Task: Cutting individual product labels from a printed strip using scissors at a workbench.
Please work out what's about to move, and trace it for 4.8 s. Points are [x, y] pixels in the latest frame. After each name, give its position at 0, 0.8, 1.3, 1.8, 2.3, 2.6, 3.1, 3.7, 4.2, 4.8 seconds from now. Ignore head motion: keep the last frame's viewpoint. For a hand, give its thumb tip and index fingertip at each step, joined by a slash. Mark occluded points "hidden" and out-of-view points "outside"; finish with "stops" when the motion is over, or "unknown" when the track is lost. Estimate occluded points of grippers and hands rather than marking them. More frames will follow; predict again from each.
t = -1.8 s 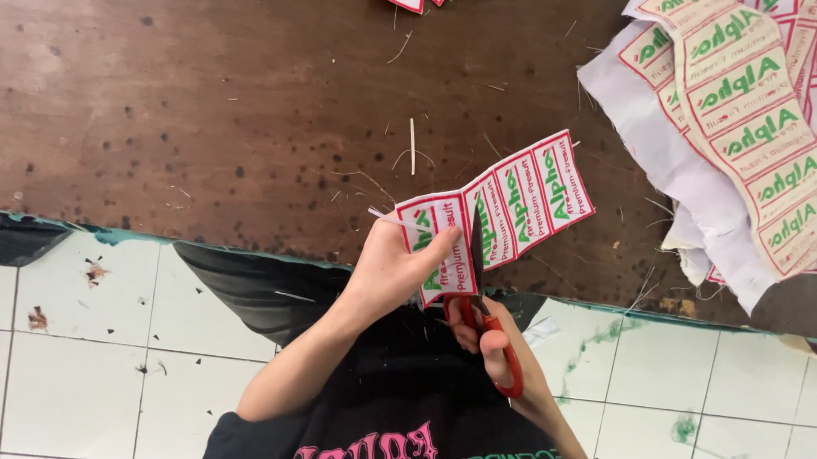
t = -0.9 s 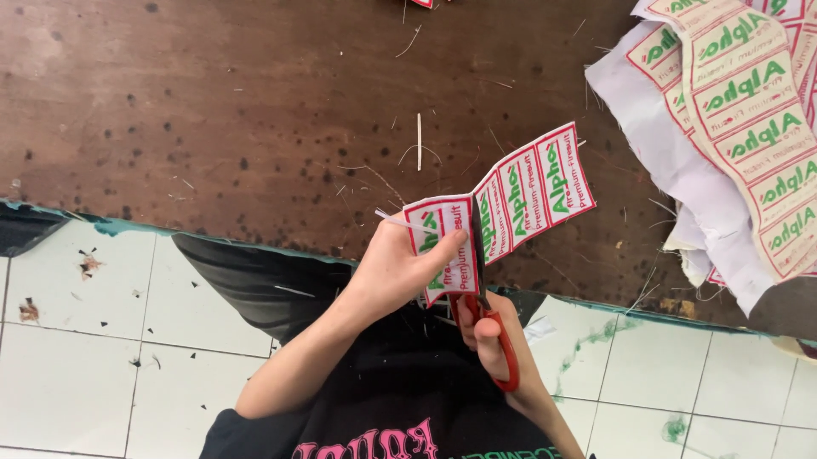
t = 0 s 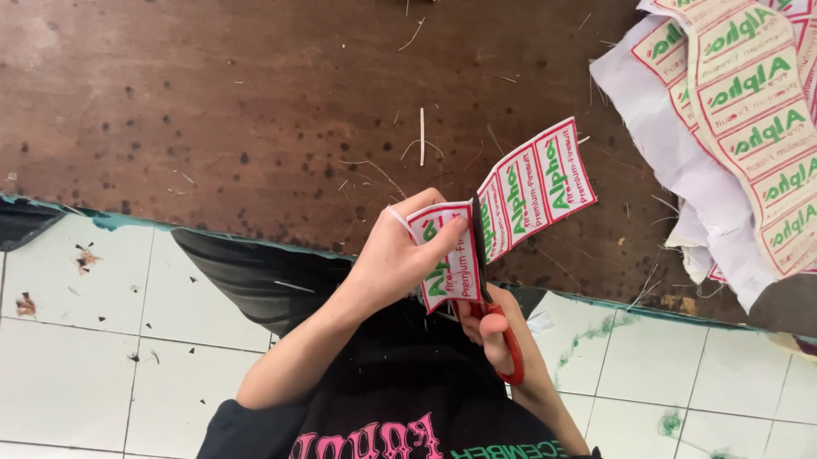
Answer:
red-handled scissors: [485, 292] [482, 288] [483, 288] [522, 277] [568, 266] [565, 269] [547, 274] [544, 262] [487, 292] [486, 285]
single Alpha label: [446, 252] [443, 258] [442, 264] [454, 298] [494, 278] [478, 294] [468, 276] [458, 262] [418, 221] [413, 224]
left hand: [463, 220]/[445, 239] [464, 220]/[448, 239] [462, 230]/[452, 243] [466, 250]/[464, 270] [454, 253]/[429, 186] [464, 292]/[441, 295] [457, 282]/[469, 254] [485, 263]/[497, 269] [463, 216]/[472, 216] [458, 215]/[466, 215]
right hand: [493, 322]/[473, 324] [493, 321]/[454, 310] [496, 321]/[452, 305] [476, 294]/[482, 312] [511, 276]/[503, 286] [506, 289]/[501, 281] [493, 294]/[487, 290] [494, 284]/[480, 275] [515, 344]/[450, 325] [497, 333]/[461, 317]

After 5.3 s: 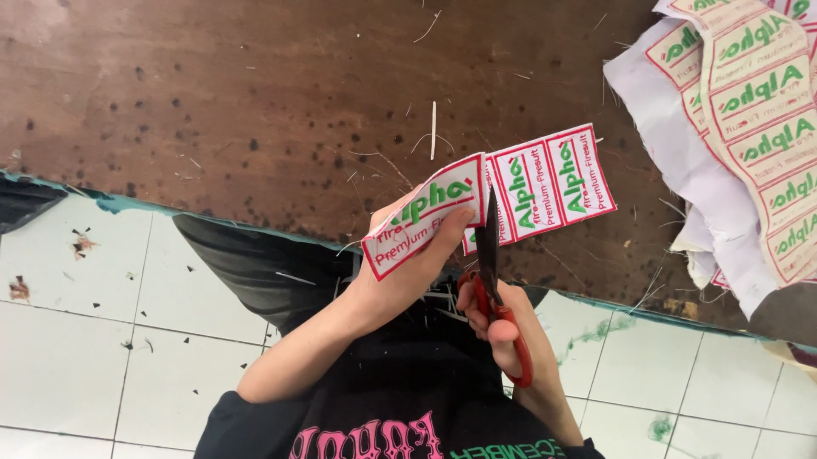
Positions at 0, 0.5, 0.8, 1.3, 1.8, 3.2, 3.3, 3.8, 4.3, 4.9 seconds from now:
red-handled scissors: [490, 280] [487, 278] [486, 279] [488, 279] [488, 279] [492, 274] [493, 276] [493, 273] [509, 279] [537, 254]
single Alpha label: [425, 217] [424, 218] [424, 220] [431, 226] [436, 232] [437, 250] [438, 254] [435, 251] [436, 326] [451, 303]
left hand: [468, 209]/[476, 203] [466, 211]/[472, 207] [468, 210]/[475, 200] [476, 220]/[484, 216] [479, 227]/[478, 232] [476, 241]/[475, 249] [477, 236]/[474, 246] [478, 243]/[472, 266] [447, 352]/[410, 346] [460, 301]/[460, 297]
right hand: [509, 331]/[462, 316] [503, 329]/[473, 318] [499, 326]/[481, 320] [506, 328]/[478, 320] [506, 329]/[477, 319] [519, 334]/[459, 307] [521, 334]/[462, 310] [516, 325]/[465, 317] [468, 320]/[454, 292] [484, 283]/[472, 267]

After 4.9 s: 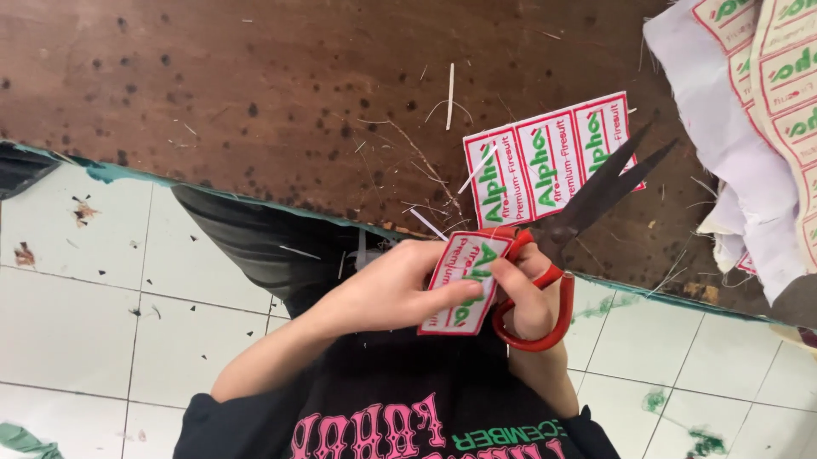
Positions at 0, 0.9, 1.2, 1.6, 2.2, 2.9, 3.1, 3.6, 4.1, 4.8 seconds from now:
red-handled scissors: [558, 233] [489, 281] [489, 279] [488, 276] [488, 276] [515, 294] [525, 289] [527, 279] [524, 276] [517, 270]
single Alpha label: [465, 283] [427, 182] [427, 178] [427, 178] [422, 180] [385, 245] [390, 250] [387, 237] [387, 238] [396, 237]
left hand: [476, 283]/[476, 278] [459, 204]/[461, 209] [464, 201]/[466, 202] [457, 199]/[459, 201] [459, 200]/[457, 211] [437, 250]/[439, 246] [456, 261]/[446, 257] [449, 248]/[438, 246] [452, 247]/[439, 245] [452, 243]/[445, 242]
right hand: [499, 262]/[486, 245] [514, 322]/[463, 314] [511, 328]/[463, 312] [507, 336]/[468, 314] [497, 324]/[482, 310] [473, 345]/[549, 304] [477, 331]/[571, 296] [483, 326]/[573, 291] [482, 325]/[570, 289] [477, 319]/[563, 282]

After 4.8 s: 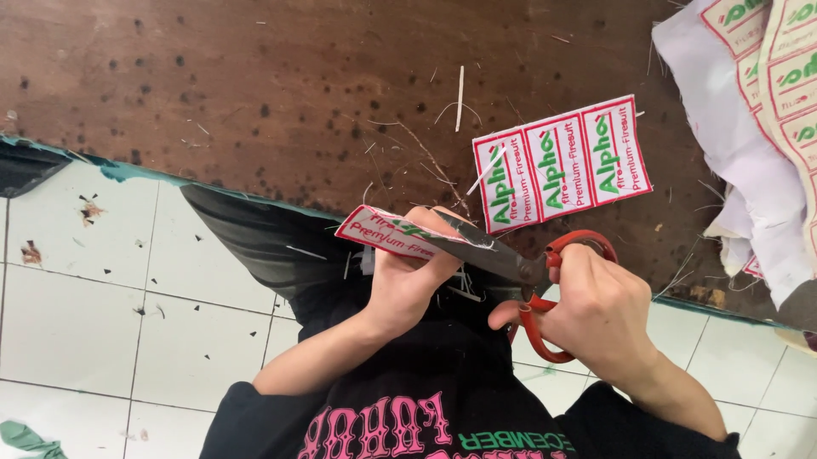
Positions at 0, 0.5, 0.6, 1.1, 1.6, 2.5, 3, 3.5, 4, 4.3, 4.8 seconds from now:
red-handled scissors: [526, 272] [526, 263] [521, 261] [519, 261] [521, 260] [516, 259] [510, 256] [513, 257] [507, 256] stops
left hand: [463, 244]/[456, 243] [446, 224]/[448, 226] [447, 227]/[449, 224] [448, 228]/[445, 231] [449, 234]/[447, 227] [445, 230]/[450, 228] [442, 231]/[441, 231] [423, 223]/[428, 219] [427, 228]/[429, 221] stops
right hand: [486, 320]/[571, 284] [486, 314]/[570, 277] [484, 313]/[568, 273] [479, 310]/[565, 274] [480, 310]/[564, 274] [477, 310]/[559, 273] [469, 306]/[552, 269] [473, 306]/[554, 271] [467, 305]/[545, 267] [466, 306]/[544, 265] [462, 300]/[541, 266]

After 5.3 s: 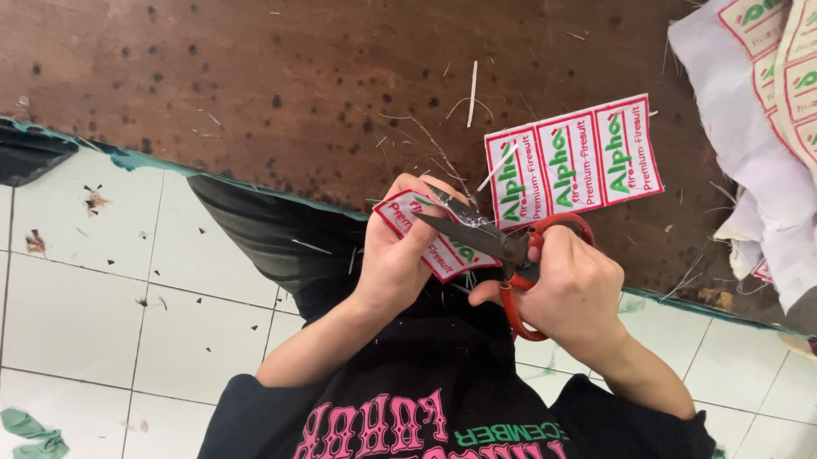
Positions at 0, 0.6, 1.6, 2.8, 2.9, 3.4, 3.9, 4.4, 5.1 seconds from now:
red-handled scissors: [511, 250] [511, 250] [505, 245] [499, 242] [499, 242] [499, 243] [546, 270] [525, 258] [543, 264]
single Alpha label: [433, 235] [434, 237] [437, 241] [435, 240] [435, 240] [437, 239] [427, 227] [446, 271] [455, 188]
left hand: [439, 209]/[439, 209] [438, 215]/[439, 212] [440, 215]/[437, 214] [431, 208]/[429, 207] [431, 207]/[429, 208] [435, 204]/[431, 212] [410, 189]/[429, 162] [421, 217]/[472, 194] [456, 168]/[468, 165]
right hand: [470, 300]/[547, 260] [469, 302]/[542, 260] [466, 293]/[539, 257] [460, 291]/[537, 262] [460, 291]/[537, 260] [462, 289]/[531, 264] [543, 303]/[503, 321] [479, 281]/[488, 315] [501, 283]/[492, 302]

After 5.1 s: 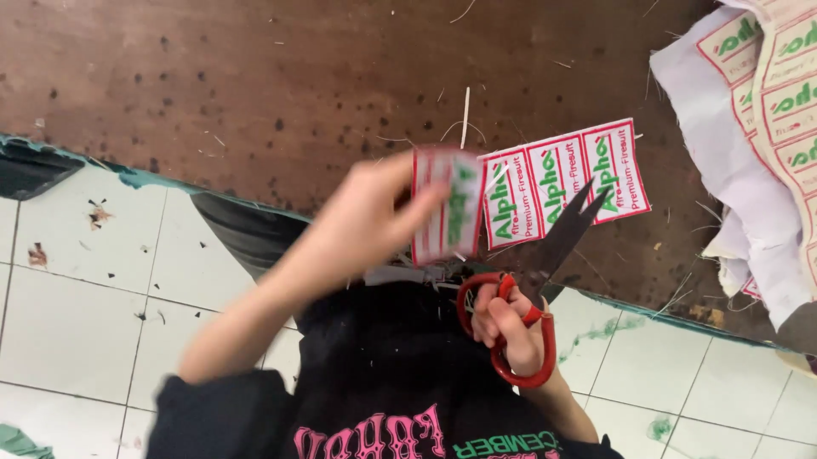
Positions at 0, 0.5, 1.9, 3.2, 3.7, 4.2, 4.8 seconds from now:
red-handled scissors: [534, 279] [543, 290] [522, 298] [511, 282] [509, 282] stops
strip of three Alpha labels: [562, 182] [562, 182] [525, 186] [503, 171] stops
right hand: [493, 298]/[484, 317] [518, 306]/[496, 321] [552, 335]/[498, 345] [541, 328]/[477, 319] [546, 322]/[486, 324] [541, 323]/[489, 324] [543, 328]/[483, 321]

